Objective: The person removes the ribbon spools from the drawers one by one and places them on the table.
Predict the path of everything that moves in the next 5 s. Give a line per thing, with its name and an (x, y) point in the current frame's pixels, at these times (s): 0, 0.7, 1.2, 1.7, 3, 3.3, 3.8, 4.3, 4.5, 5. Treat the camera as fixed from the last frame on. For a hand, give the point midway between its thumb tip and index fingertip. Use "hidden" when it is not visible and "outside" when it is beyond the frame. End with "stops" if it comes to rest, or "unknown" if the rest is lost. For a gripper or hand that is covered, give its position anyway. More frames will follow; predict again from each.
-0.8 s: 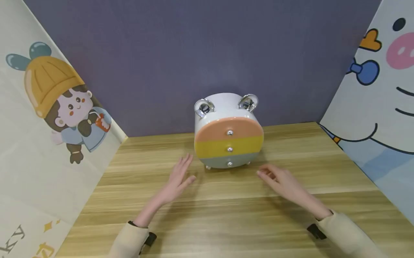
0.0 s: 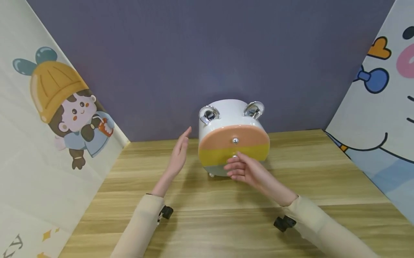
peach drawer with silver knob: (234, 138) (234, 138) (234, 137) (234, 137) (236, 145) (238, 147) (238, 150) (239, 154) (239, 156) (240, 158)
cream ribbon spool: hidden hidden hidden hidden (232, 132) (233, 133) (234, 137) (235, 140) stops
right hand: (234, 158) (234, 142) (234, 139) (235, 140) (240, 152) (241, 155) (242, 160) (244, 164) (244, 166) (245, 170)

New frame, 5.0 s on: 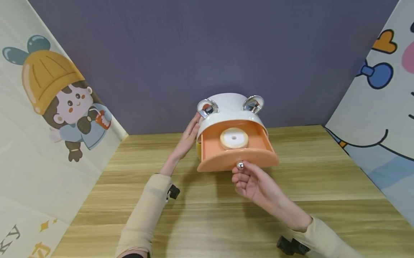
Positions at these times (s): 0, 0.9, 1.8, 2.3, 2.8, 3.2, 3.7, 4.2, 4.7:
cream ribbon spool: (234, 138) (232, 139) (232, 139) (232, 140) (231, 141) (233, 141) (232, 140) (234, 138) (245, 132)
right hand: (242, 166) (269, 154) (238, 140) (234, 141) (234, 142) (237, 142) (237, 140) (238, 139) (249, 131)

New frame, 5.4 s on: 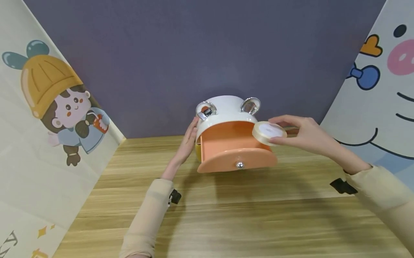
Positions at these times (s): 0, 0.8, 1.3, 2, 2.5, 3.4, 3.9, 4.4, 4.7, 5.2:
cream ribbon spool: (269, 133) (292, 154) (286, 171) (278, 183) (276, 186) (275, 189) stops
right hand: (272, 133) (296, 154) (287, 171) (280, 184) (279, 187) (277, 190) (277, 191) (268, 187) (253, 183) (238, 172)

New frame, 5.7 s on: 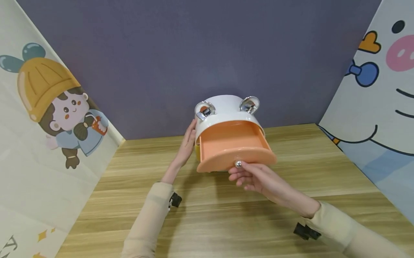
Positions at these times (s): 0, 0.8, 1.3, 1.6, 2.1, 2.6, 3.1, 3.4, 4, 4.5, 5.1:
peach drawer with silver knob: (235, 153) (233, 145) (232, 139) (231, 138) (230, 135) stops
yellow drawer with silver knob: (198, 152) (198, 152) (198, 152) (198, 152) (198, 152) (198, 152) (198, 152) (198, 152) (198, 152) (229, 150) (230, 150)
right hand: (236, 169) (233, 159) (231, 149) (231, 147) (229, 143) (228, 139) (230, 142) (235, 155) (230, 157) stops

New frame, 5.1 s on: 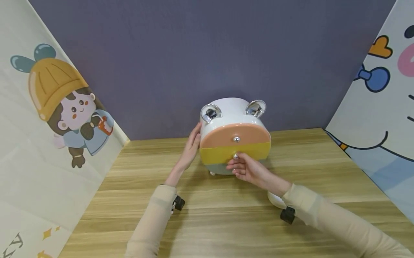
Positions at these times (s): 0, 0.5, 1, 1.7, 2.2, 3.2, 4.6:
yellow drawer with silver knob: (235, 153) (237, 156) (238, 158) (239, 161) (240, 164) (243, 170) (242, 174)
purple ribbon spool: hidden hidden (221, 150) (222, 153) (222, 156) (224, 165) (224, 169)
right hand: (235, 159) (236, 162) (237, 166) (238, 172) (240, 176) (244, 186) (243, 200)

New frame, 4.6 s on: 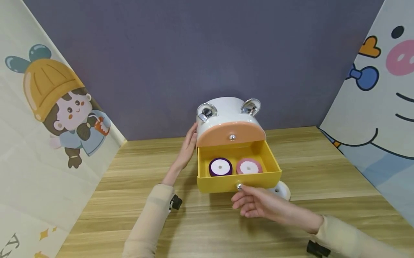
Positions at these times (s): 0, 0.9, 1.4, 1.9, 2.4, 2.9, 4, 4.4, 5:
purple ribbon spool: (221, 167) (221, 167) (220, 167) (219, 167) (215, 160) (231, 155) (297, 165) (304, 182) (310, 190)
right hand: (238, 197) (222, 168) (218, 166) (218, 168) (215, 162) (232, 157) (299, 168) (308, 184) (312, 193)

